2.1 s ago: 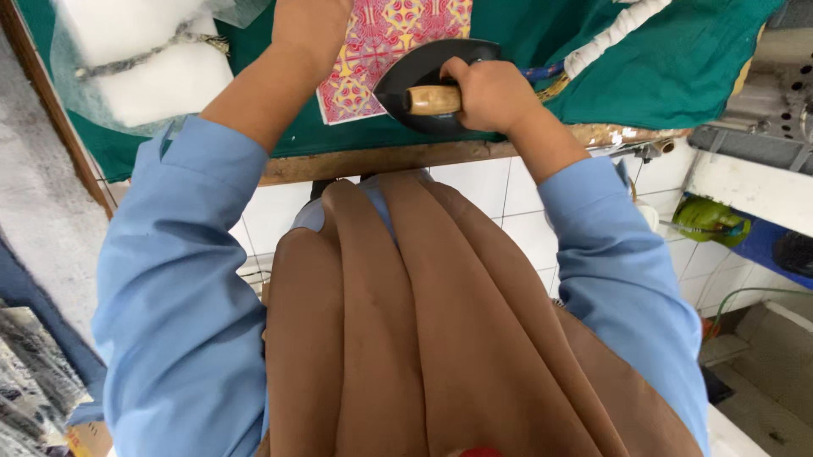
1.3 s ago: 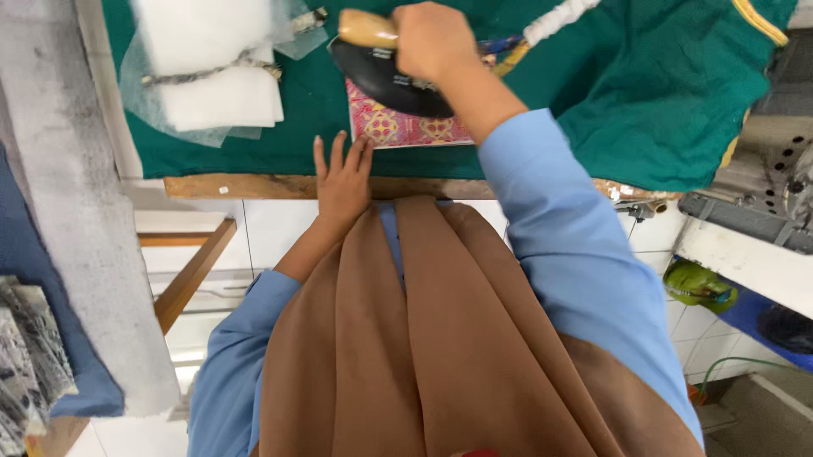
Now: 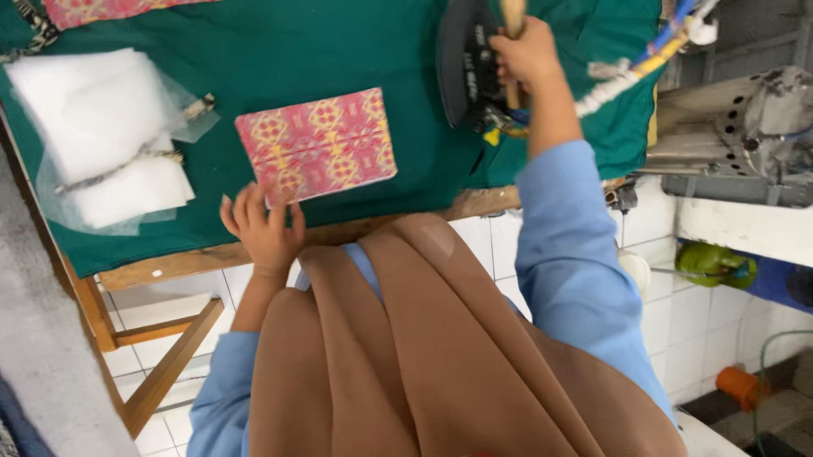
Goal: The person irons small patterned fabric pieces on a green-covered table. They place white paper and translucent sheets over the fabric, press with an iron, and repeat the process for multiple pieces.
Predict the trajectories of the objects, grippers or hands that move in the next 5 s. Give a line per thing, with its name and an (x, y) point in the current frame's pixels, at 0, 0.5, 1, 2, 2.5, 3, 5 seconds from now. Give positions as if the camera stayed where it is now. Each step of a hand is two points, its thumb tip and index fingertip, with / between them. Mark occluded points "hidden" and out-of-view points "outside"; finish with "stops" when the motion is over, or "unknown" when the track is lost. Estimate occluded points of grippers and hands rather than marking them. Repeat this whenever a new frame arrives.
black iron with wooden handle: (480, 63) (442, 57) (442, 57) (497, 54) (500, 58) (504, 61) (395, 168)
pink patterned fabric piece: (318, 147) (318, 147) (318, 147) (308, 128) (312, 130) (370, 66) (370, 66)
left hand: (294, 201)/(291, 191) (412, 227)/(420, 216) (410, 214)/(415, 211) (265, 171)/(241, 166) (263, 142)/(257, 130) unknown
right hand: (488, 40)/(501, 33) (636, 119)/(657, 120) (659, 126)/(665, 129) (514, 34)/(526, 25) (517, 38)/(531, 15) (514, 48)/(526, 31) (433, 162)/(415, 132)

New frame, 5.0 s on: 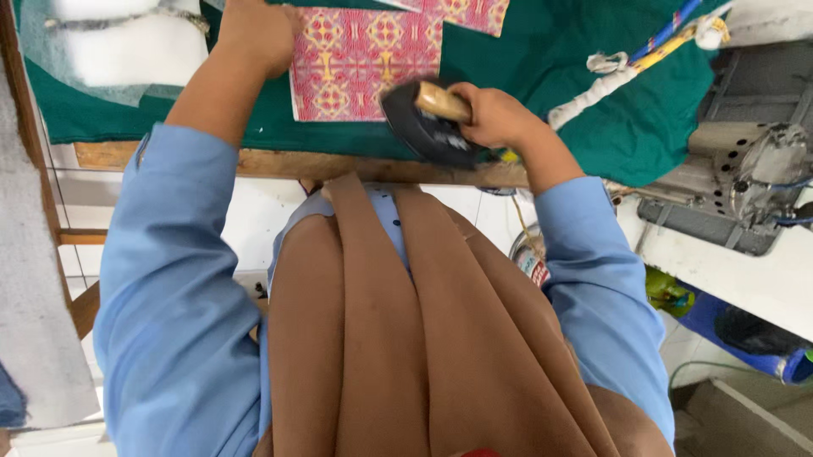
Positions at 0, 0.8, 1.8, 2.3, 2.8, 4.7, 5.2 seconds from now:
black iron with wooden handle: (436, 121) (572, 51) (572, 51) (572, 51) (557, 55) (432, 75) (534, 49)
pink patterned fabric piece: (366, 63) (353, 61) outside outside outside stops
right hand: (468, 126)/(458, 89) (415, 81)/(423, 55) outside outside (575, 25)/(579, 40) (460, 73)/(467, 38) (552, 36)/(571, 20)

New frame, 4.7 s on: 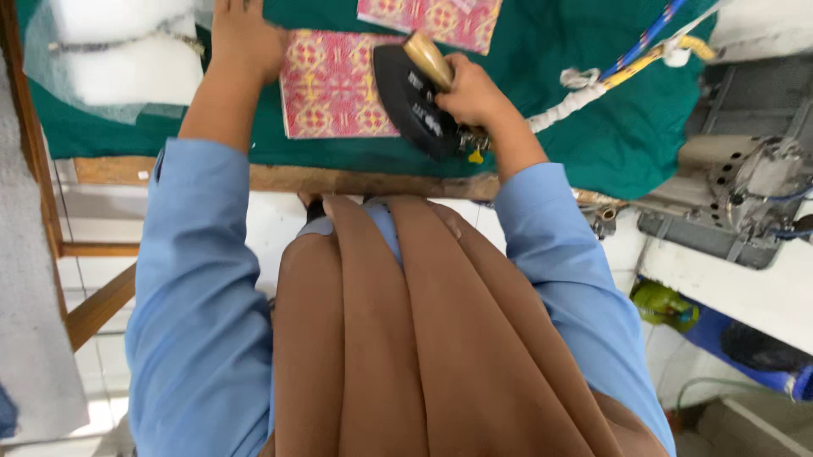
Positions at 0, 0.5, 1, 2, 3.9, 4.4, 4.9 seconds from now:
black iron with wooden handle: (422, 95) (522, 69) (522, 66) (522, 66) (384, 113) (384, 127) (456, 109)
pink patterned fabric piece: (346, 84) (346, 84) (344, 72) (381, 76) (447, 10) stops
left hand: (287, 23)/outside (295, 118)/(276, 107) (282, 105)/(274, 104) (304, 102)/(301, 90) (336, 59)/(333, 56) unknown
right hand: (449, 93)/(455, 59) (538, 56)/(557, 41) (407, 98)/(416, 72) (452, 74)/(458, 59) (387, 131)/(381, 107) (390, 141)/(390, 116) (482, 108)/(487, 66)

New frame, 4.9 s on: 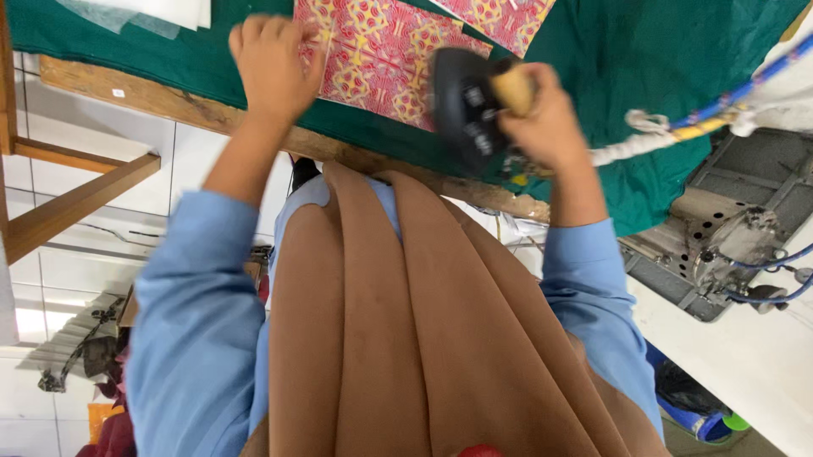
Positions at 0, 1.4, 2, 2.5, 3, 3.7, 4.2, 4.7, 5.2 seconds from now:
black iron with wooden handle: (476, 108) (539, 97) (534, 97) (342, 80) (414, 116) (486, 137) (552, 108) stops
pink patterned fabric piece: (307, 32) (307, 32) (307, 32) (307, 32) (307, 32) (307, 32) (411, 72) outside outside
left hand: (323, 46)/(310, 32) (282, 102)/(294, 71) (247, 118)/(249, 87) unknown

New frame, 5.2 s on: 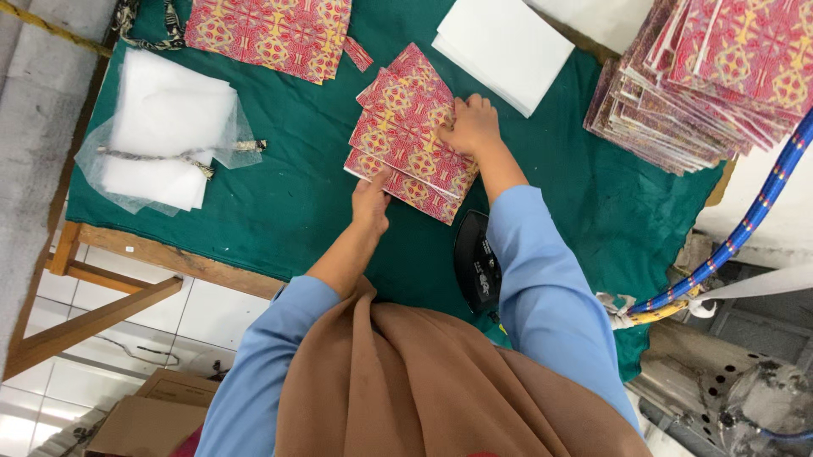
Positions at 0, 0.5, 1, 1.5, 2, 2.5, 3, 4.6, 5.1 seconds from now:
pink patterned fabric piece: (413, 137) (384, 156) (333, 256) (332, 268) (319, 247) (454, 176) hidden (666, 62) hidden
white paper sheet: (503, 48) (503, 48) (503, 48) (503, 48) (503, 48) (503, 48) (503, 48) (305, 209) (309, 223)
translucent sheet: hidden hidden hidden hidden hidden hidden hidden (181, 115) (247, 147)
left hand: (387, 159)/(383, 158) (354, 170)/(346, 145) (283, 258)/(266, 217) (286, 256)/(285, 224) (281, 231)/(280, 210) (318, 234)/(324, 204) (183, 313)/(169, 305) (252, 146)/(242, 120) (240, 124)/(231, 136)
right hand: (430, 127)/(453, 97) (418, 163)/(434, 113) (351, 256)/(334, 226) (460, 258)/(424, 211) (415, 261)/(401, 227) (474, 213)/(483, 195) unknown

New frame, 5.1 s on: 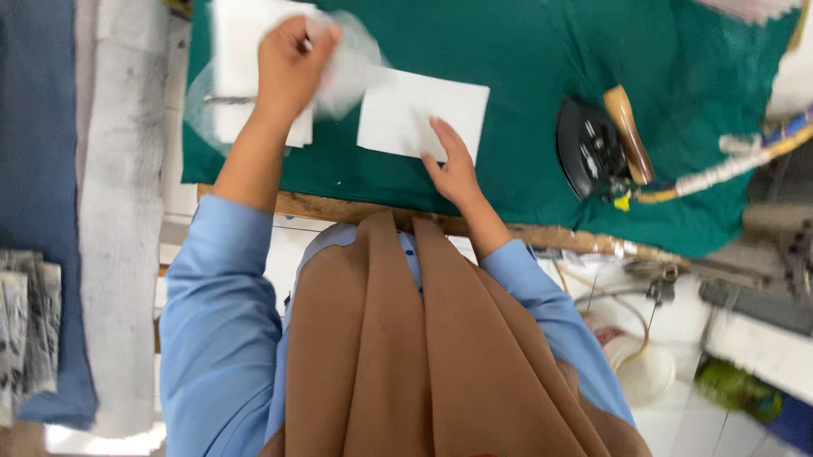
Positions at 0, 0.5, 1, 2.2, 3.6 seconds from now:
translucent sheet: (340, 63) (407, 161) (413, 151) (427, 135) (421, 141)
left hand: (335, 35)/(324, 53) (379, 163)/(380, 162) (374, 137)/(368, 117) (391, 121)/(373, 86) (378, 134)/(375, 104)
right hand: (427, 156)/(429, 119) (461, 143)/(457, 140) (491, 138)/(477, 134) (499, 125)/(489, 136) (474, 143)/(489, 133)

